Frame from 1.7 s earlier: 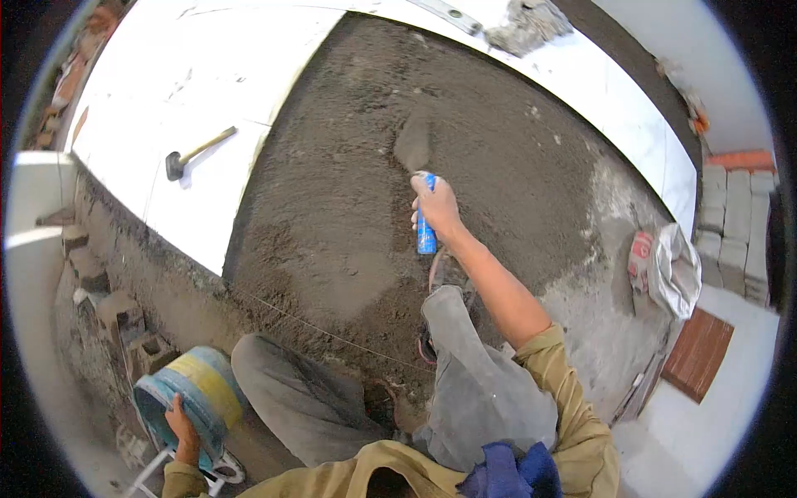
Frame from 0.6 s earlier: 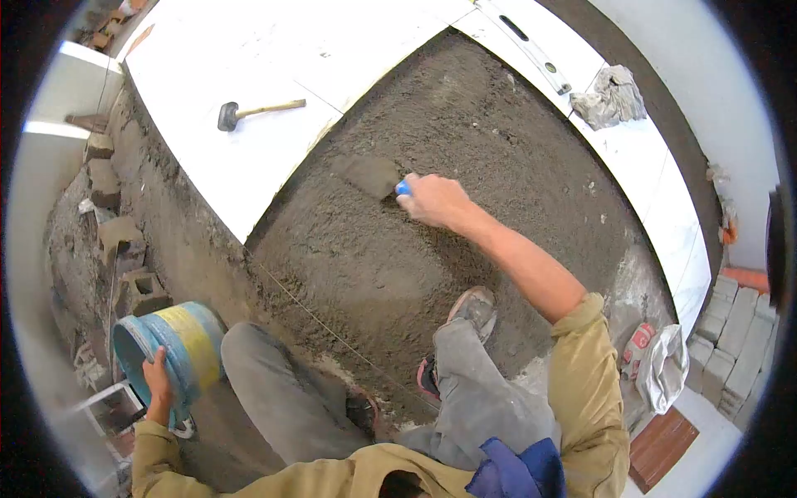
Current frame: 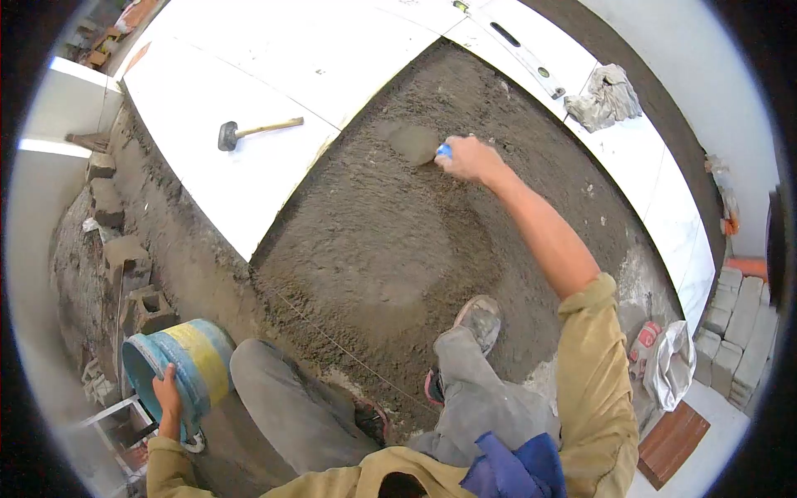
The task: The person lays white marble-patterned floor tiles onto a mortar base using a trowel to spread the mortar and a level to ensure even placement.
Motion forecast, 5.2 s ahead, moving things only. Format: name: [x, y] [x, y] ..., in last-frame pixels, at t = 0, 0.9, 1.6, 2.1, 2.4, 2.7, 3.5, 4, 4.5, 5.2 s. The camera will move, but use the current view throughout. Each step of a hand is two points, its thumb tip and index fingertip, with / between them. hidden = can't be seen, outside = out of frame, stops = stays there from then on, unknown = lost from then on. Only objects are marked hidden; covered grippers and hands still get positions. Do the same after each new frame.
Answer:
trowel with blue handle: [436, 149] [494, 149] [513, 134] [550, 152] [566, 193] [487, 137] [450, 90] [455, 78] [449, 81] [385, 182]
right hand: [444, 153]/[457, 149] [497, 160]/[505, 155] [518, 144]/[527, 144] [551, 160]/[560, 162] [559, 188]/[556, 204] [483, 129]/[482, 140] [443, 93]/[454, 98] [449, 71]/[454, 82] [444, 72]/[449, 88] [379, 187]/[395, 193]

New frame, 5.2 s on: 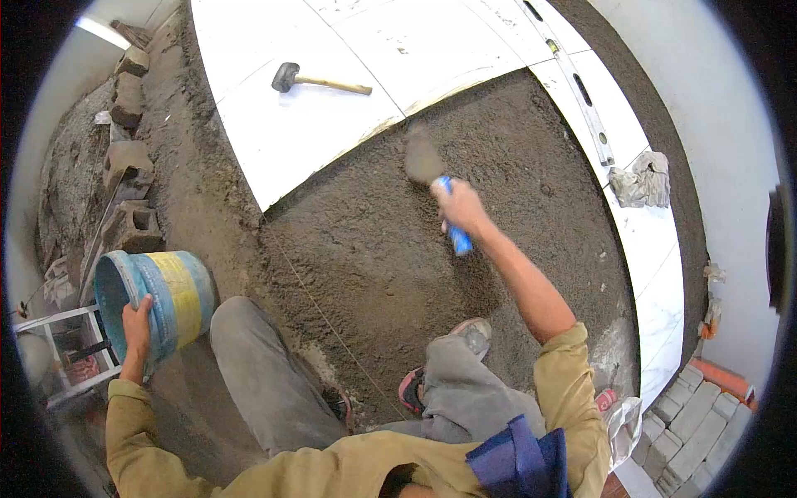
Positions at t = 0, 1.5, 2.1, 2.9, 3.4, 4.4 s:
trowel with blue handle: [438, 186] [526, 118] [508, 132] [549, 137] [584, 307] [497, 293]
left hand: [145, 296]/[144, 301] [145, 296]/[133, 299] [147, 296]/[139, 299] [145, 288]/[130, 299] [149, 327]/[127, 310] outside
right hand: [433, 188]/[442, 199] [525, 136]/[524, 135] [502, 139]/[502, 145] [550, 147]/[552, 151] [577, 298]/[573, 305] [491, 304]/[501, 300]

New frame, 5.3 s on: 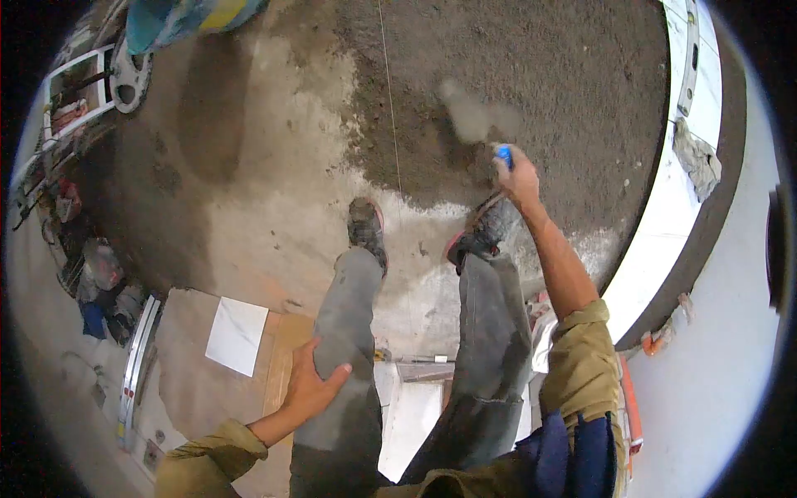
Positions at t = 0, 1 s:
trowel with blue handle: [491, 139] [517, 219]
left hand: [344, 370]/[317, 339] [353, 395]/[335, 371]
right hand: [496, 156]/[504, 143] [512, 228]/[522, 224]

